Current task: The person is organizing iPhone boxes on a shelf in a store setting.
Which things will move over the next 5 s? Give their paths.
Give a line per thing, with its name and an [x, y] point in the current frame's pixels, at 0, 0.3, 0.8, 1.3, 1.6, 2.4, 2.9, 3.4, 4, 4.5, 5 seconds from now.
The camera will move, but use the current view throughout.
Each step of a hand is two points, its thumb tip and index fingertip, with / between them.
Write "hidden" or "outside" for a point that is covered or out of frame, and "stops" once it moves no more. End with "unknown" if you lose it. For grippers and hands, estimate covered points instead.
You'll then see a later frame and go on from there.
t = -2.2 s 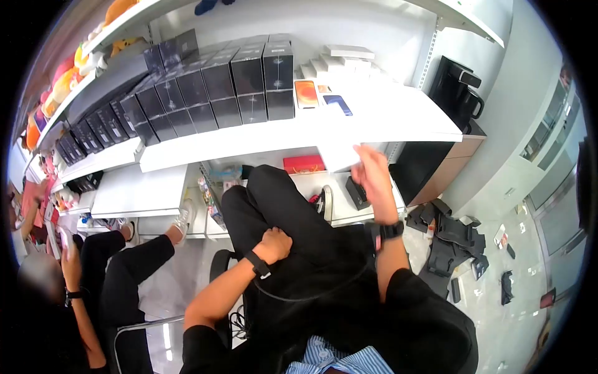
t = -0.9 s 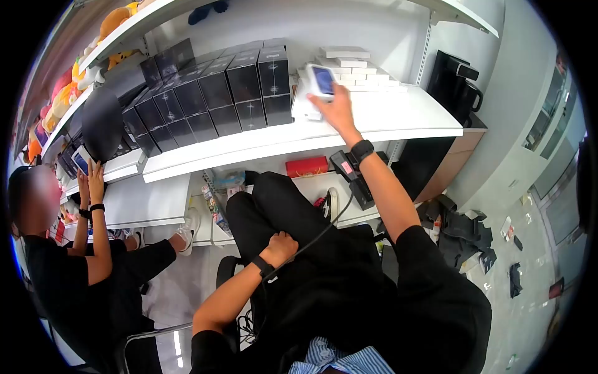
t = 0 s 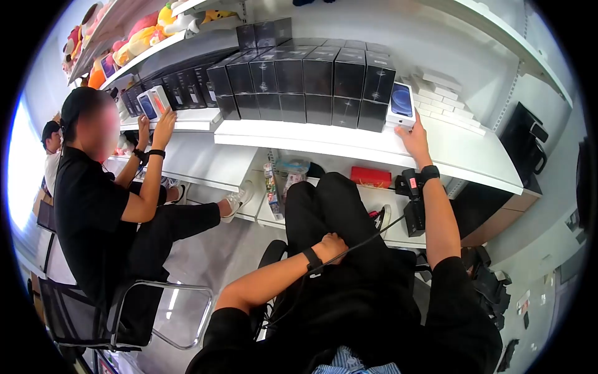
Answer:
blue iPhone box: [402, 101] [402, 103] [404, 101] [403, 98] [402, 98] [402, 114] [402, 113] [402, 112] [401, 115] [432, 124] [416, 121]
right hand: [398, 127]/[411, 106] [395, 126]/[409, 111] [400, 116]/[413, 110] [421, 111]/[416, 112] [419, 111]/[413, 116] [400, 130]/[414, 107] [399, 131]/[409, 107] [394, 135]/[413, 106] [400, 142]/[415, 111] [438, 150]/[452, 111] [430, 114]/[439, 71]

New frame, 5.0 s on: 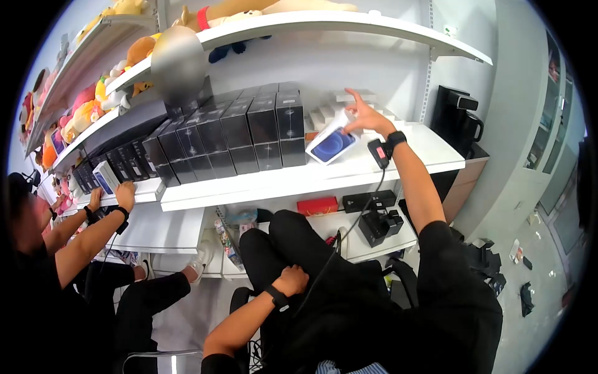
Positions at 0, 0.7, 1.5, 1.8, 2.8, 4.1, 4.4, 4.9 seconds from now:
blue iPhone box: [332, 145] [319, 142] stops
left hand: [301, 286]/[300, 281] [307, 287]/[306, 284] [303, 289]/[303, 284] [302, 290]/[302, 284] [301, 285]/[300, 282] [273, 321]/[292, 327] [263, 328]/[287, 341] [221, 334]/[252, 355]
right hand: [343, 134]/[345, 91] [315, 136]/[325, 99] [316, 160]/[320, 143] [318, 160]/[322, 147] [322, 157]/[329, 133] [319, 161]/[325, 140] stops

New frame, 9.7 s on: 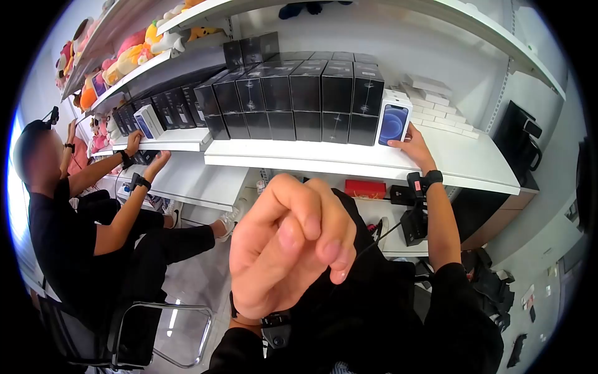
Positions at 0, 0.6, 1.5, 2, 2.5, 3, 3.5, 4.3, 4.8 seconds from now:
left hand: [274, 229]/[307, 231] [280, 218]/[294, 228] outside outside outside outside outside outside outside

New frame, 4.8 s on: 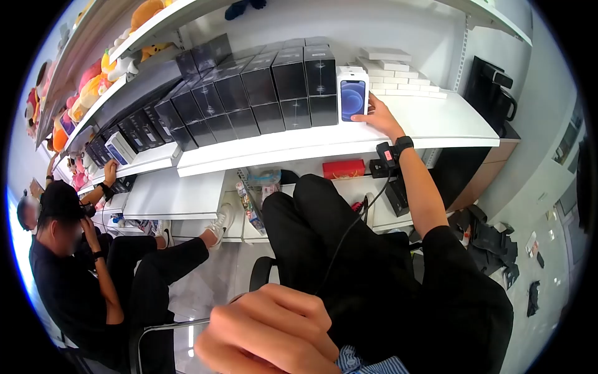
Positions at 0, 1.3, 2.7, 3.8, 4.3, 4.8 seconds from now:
blue iPhone box: [352, 100] [353, 98] [358, 100] [356, 100] [359, 102] [384, 93]
left hand: outside outside outside/[266, 369] outside outside outside
right hand: [352, 118]/[361, 92] [351, 117]/[362, 92] [364, 114]/[360, 101] [361, 109]/[364, 91] [365, 110]/[369, 93] [384, 100]/[386, 88]

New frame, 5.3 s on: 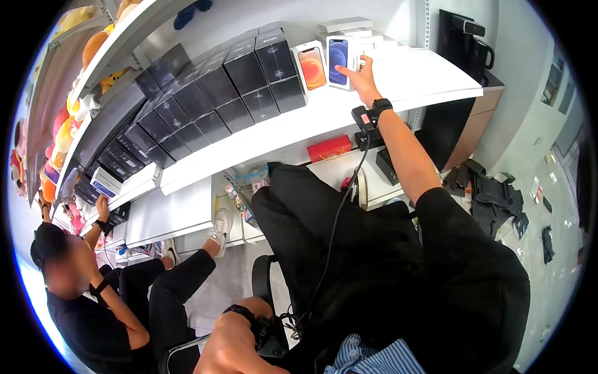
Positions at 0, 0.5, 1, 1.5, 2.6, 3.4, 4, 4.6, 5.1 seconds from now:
right hand: [336, 67]/[357, 57] [331, 72]/[359, 60] [331, 74]/[350, 57] [327, 78]/[344, 54] [333, 77]/[341, 63] stops

